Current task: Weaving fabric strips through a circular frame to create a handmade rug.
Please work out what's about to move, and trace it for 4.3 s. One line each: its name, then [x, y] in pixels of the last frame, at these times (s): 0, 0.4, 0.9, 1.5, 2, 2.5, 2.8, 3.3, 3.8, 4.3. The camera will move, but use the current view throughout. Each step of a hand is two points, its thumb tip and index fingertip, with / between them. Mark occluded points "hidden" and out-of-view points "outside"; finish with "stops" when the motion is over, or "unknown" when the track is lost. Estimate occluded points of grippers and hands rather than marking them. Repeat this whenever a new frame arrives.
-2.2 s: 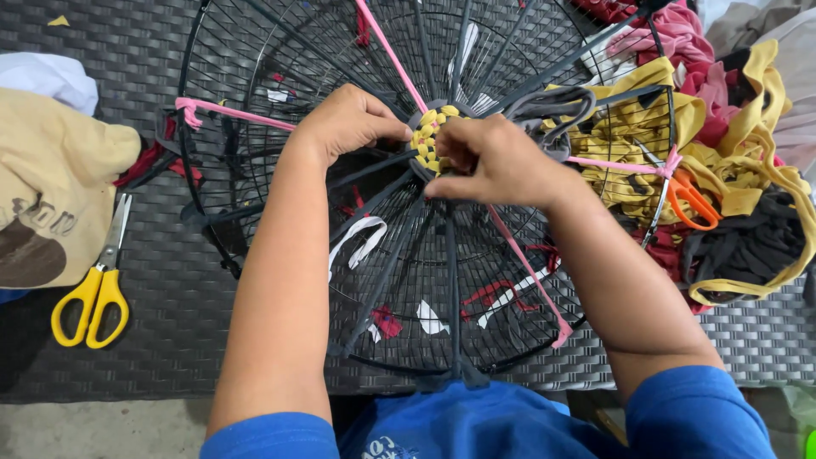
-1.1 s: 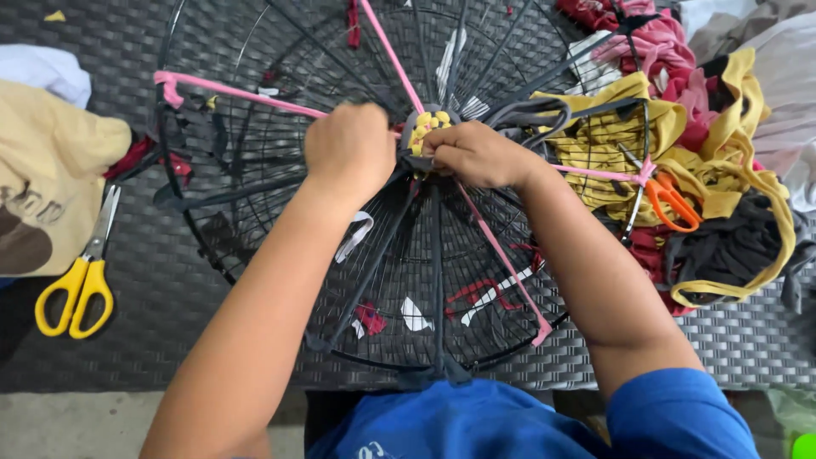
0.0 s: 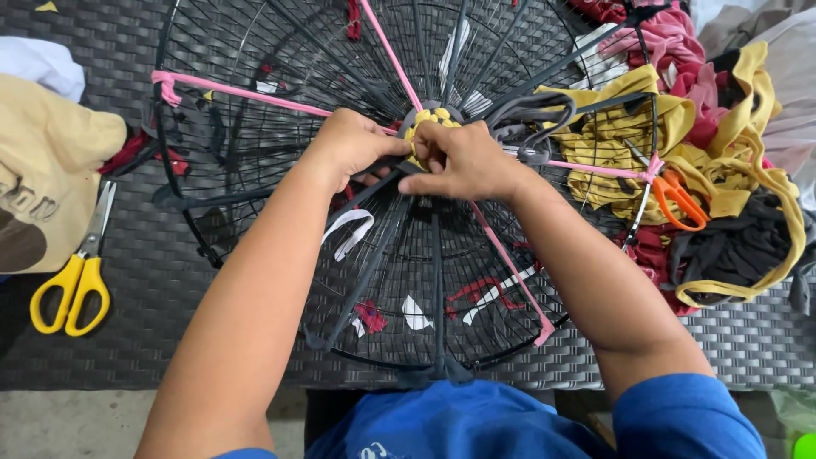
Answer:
gray fabric strip: [528, 115] [531, 115] [532, 118] [530, 115] [528, 113] [500, 110] [513, 114] [480, 139] [491, 133] [490, 135]
left hand: [408, 147]/[391, 152] [408, 143]/[397, 152] [395, 150]/[394, 150] [407, 148]/[400, 154] [413, 162]/[404, 160] [406, 153]/[409, 158] [411, 150]/[414, 153] [419, 128]/[420, 143] [400, 142]/[400, 141] [400, 150]/[400, 147]
right hand: [412, 189]/[427, 161] [415, 182]/[425, 173] [416, 176]/[421, 168] [424, 167]/[433, 173] [421, 188]/[453, 185] [491, 140]/[485, 87] [537, 128]/[526, 97] [483, 184]/[463, 111] [504, 155]/[496, 139] [506, 154]/[489, 136]

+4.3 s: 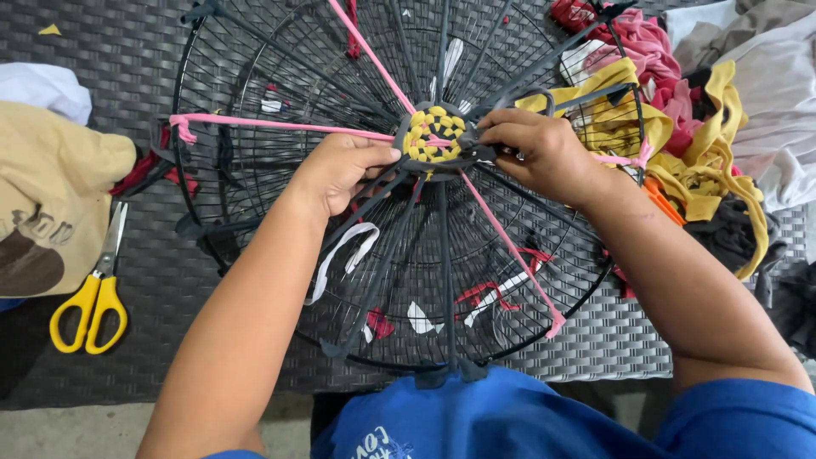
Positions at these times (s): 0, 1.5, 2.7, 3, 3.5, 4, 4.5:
gray fabric strip: [482, 140] [405, 128] [393, 129] [376, 102] [350, 126] [364, 148] [354, 135]
left hand: [394, 157]/[395, 153] [371, 146]/[383, 146] [365, 91]/[377, 82] [347, 62]/[331, 78] [351, 143]/[337, 107] [330, 165]/[327, 154] [324, 141]/[343, 127]
right hand: [498, 158]/[481, 142] [374, 180]/[365, 175] [418, 94]/[408, 74] [379, 92]/[371, 64] [360, 118]/[358, 116] [415, 115]/[391, 103] [389, 166]/[373, 150]

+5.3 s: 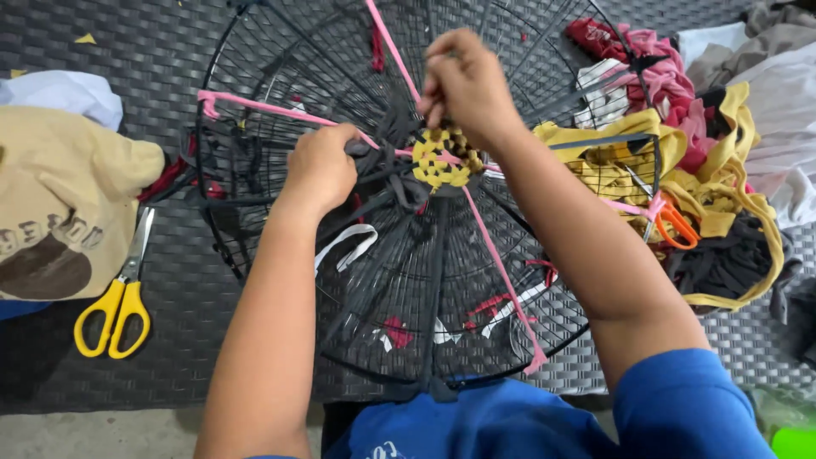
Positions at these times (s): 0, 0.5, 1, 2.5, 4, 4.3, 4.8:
gray fabric strip: [383, 156] [388, 152] [371, 163] [471, 144] [449, 134] [455, 150] [481, 191]
left hand: [341, 162]/[356, 141] [349, 160]/[358, 149] [336, 174]/[356, 167] [378, 136]/[386, 124] [398, 146]/[399, 152] [403, 146]/[409, 148] [403, 151]/[406, 151]
right hand: [434, 62]/[426, 57] [413, 110]/[417, 104] [407, 143]/[392, 133] [533, 153]/[503, 164] [434, 171]/[444, 163] [477, 199]/[483, 198] [424, 243]/[428, 240]

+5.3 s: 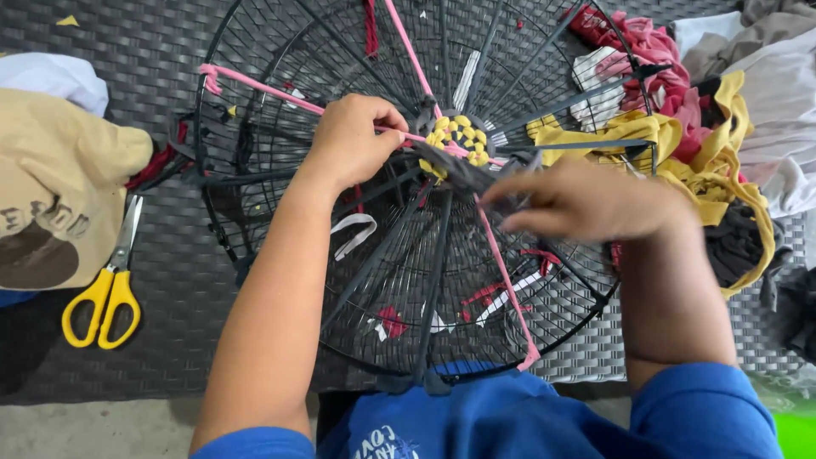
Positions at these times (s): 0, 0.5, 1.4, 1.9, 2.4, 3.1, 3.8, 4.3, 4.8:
gray fabric strip: [485, 181] [546, 161] [443, 189] [445, 192] [440, 169] [456, 205] [419, 197] [467, 214] [463, 216]
left hand: [396, 139]/[404, 138] [401, 134]/[404, 141] [414, 130]/[410, 131] [412, 135]/[409, 134] [415, 138]/[413, 141] [415, 135]/[413, 135] [423, 139]/[416, 137] [413, 151]/[415, 135] [407, 169]/[404, 152]
right hand: [514, 219]/[486, 201] [433, 165]/[434, 133] [456, 241]/[440, 223] [446, 264]/[436, 251] [415, 169]/[436, 137] [482, 192]/[509, 165] [409, 206]/[407, 193] [500, 213]/[497, 202] [507, 226]/[496, 218]

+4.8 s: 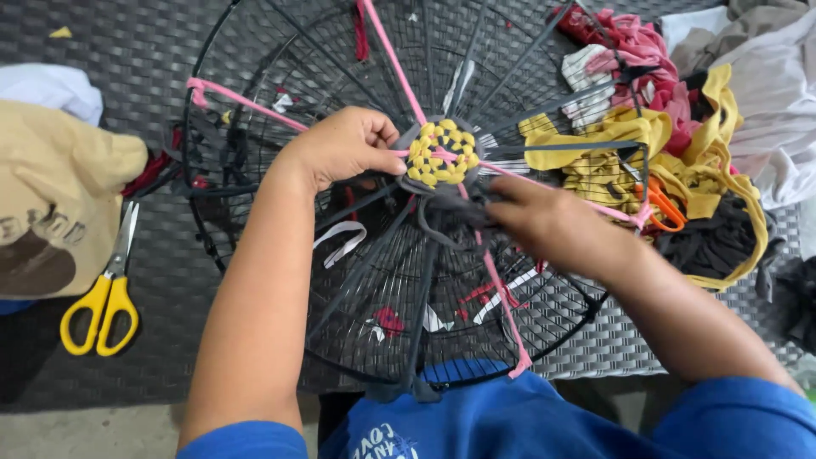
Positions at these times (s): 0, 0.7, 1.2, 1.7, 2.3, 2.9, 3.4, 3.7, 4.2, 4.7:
gray fabric strip: [456, 214] [463, 44] [386, 146] [401, 158] [395, 155] [475, 137] [415, 182] [411, 201] [475, 173] [439, 182]
left hand: [400, 169]/[396, 152] [392, 164]/[391, 153] [382, 146]/[393, 146] [390, 155]/[392, 148] [388, 152]/[390, 150] [387, 152]/[384, 144] [397, 160]/[388, 150] [400, 153]/[388, 146] stops
right hand: [501, 222]/[489, 215] [515, 52]/[496, 33] [378, 197]/[367, 192] [387, 199]/[384, 197] [383, 199]/[387, 199] [535, 106]/[525, 104] [419, 180]/[421, 178] [413, 215]/[428, 209] [554, 113]/[558, 119] [466, 180]/[465, 171]

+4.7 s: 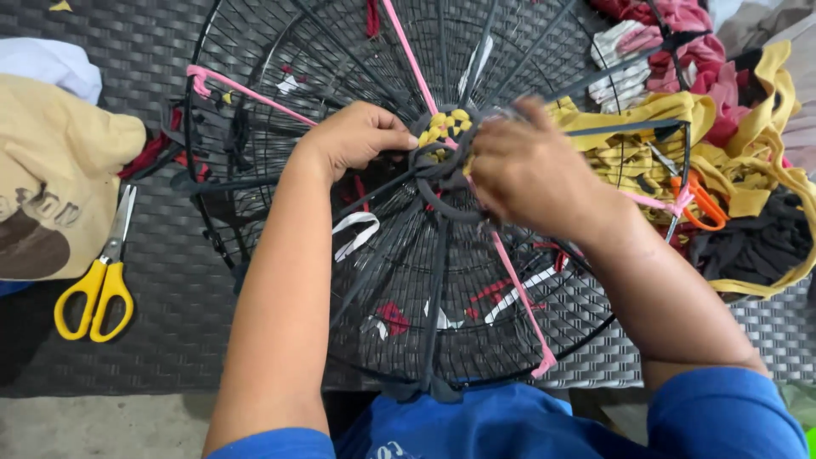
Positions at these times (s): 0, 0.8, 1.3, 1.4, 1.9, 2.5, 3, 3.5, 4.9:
gray fabric strip: [453, 176] [461, 147] [457, 130] [445, 138] [490, 125] [486, 138] [487, 162] [511, 164] [550, 151]
left hand: [417, 142]/[408, 142] [413, 142]/[407, 153] [413, 142]/[408, 152] [412, 142]/[407, 155] [402, 139]/[402, 150] [413, 142]/[405, 148] [409, 140]/[403, 145] [409, 139]/[402, 143] [418, 161]/[413, 163]
right hand: [481, 173]/[480, 165] [485, 98]/[481, 90] [426, 191]/[437, 169] [438, 185]/[447, 180] [681, 20]/[661, 34] [426, 177]/[438, 178] [558, 104]/[567, 81] [464, 242]/[473, 238] [439, 191]/[454, 189]

